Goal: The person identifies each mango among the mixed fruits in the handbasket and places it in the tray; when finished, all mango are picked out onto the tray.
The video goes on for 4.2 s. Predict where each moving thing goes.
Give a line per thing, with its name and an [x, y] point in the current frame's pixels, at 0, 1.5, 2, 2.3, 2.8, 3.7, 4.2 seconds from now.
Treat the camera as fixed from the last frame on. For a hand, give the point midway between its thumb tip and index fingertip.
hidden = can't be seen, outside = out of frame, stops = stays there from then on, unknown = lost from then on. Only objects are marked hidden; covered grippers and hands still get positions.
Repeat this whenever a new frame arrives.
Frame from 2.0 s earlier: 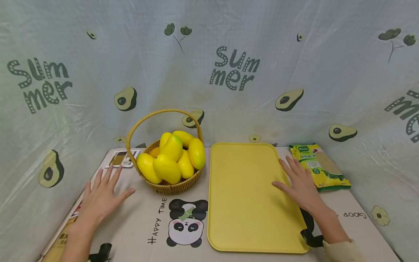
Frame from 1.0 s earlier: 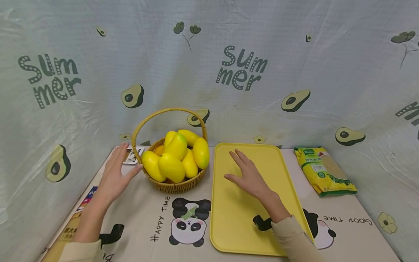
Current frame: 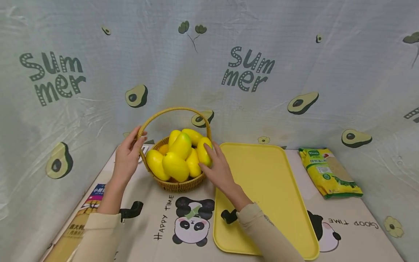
yellow mango: [204, 151] [208, 150] [215, 151] [219, 150] [225, 153] [225, 159] [225, 155]
right hand: [199, 154] [207, 150] [214, 150] [218, 150] [222, 153] [223, 160] [223, 158]

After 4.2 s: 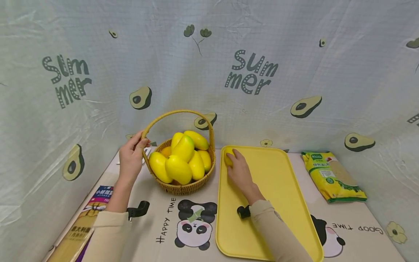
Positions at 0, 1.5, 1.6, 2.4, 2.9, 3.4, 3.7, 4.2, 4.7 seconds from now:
right hand: [226, 160] [229, 157] [229, 157] [223, 155] [214, 155] [199, 162] [191, 167] [181, 170] [176, 170]

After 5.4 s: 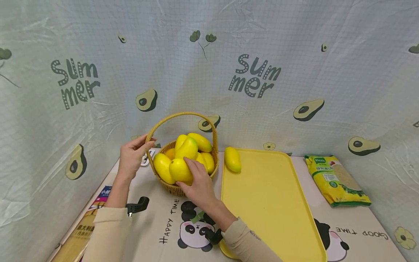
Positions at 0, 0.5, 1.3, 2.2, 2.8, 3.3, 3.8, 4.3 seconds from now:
yellow mango: [181, 171] [191, 166] [214, 161] [244, 159] [252, 161] [251, 163] [248, 162] [248, 161]
right hand: [177, 170] [188, 166] [211, 160] [240, 158] [248, 159] stops

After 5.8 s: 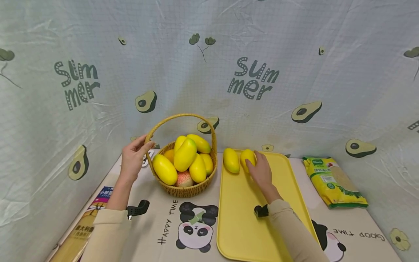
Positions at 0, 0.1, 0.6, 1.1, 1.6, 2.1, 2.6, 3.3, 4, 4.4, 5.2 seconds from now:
yellow mango with green tip: [185, 155] [185, 155] [185, 155] [185, 155] [185, 155] [185, 155] [184, 155] [180, 153] [195, 150] [206, 152] [231, 157]
right hand: [247, 155] [247, 154] [233, 150] [211, 156] [194, 158] [188, 152] [182, 149] [177, 150] [192, 148] [203, 150] [227, 154]

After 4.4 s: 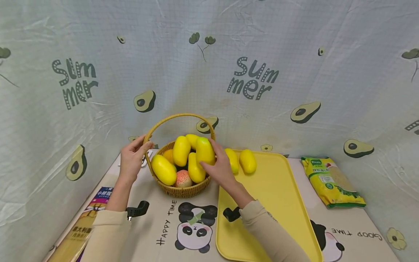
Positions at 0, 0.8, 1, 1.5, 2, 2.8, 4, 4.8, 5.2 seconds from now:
yellow mango with green tip: [205, 152] [230, 157] [236, 158] [252, 158] [263, 160] stops
right hand: [202, 150] [226, 154] [233, 155] [249, 156] [261, 157] [264, 160] [265, 155] [236, 153] [219, 155]

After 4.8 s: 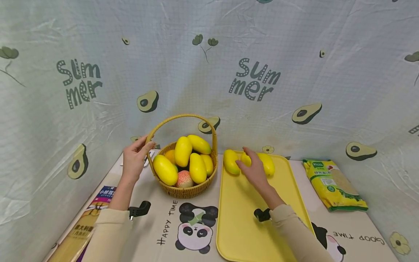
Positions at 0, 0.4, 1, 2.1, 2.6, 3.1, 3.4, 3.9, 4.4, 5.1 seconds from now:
yellow mango: [166, 170] [166, 170] [166, 170] [166, 169] [164, 169] [168, 169] [175, 170] [186, 167] [206, 164] [233, 159]
right hand: [237, 154] [220, 156] [195, 162] [165, 168] [160, 168] [166, 168] [172, 169] [183, 167] [203, 163] [230, 158]

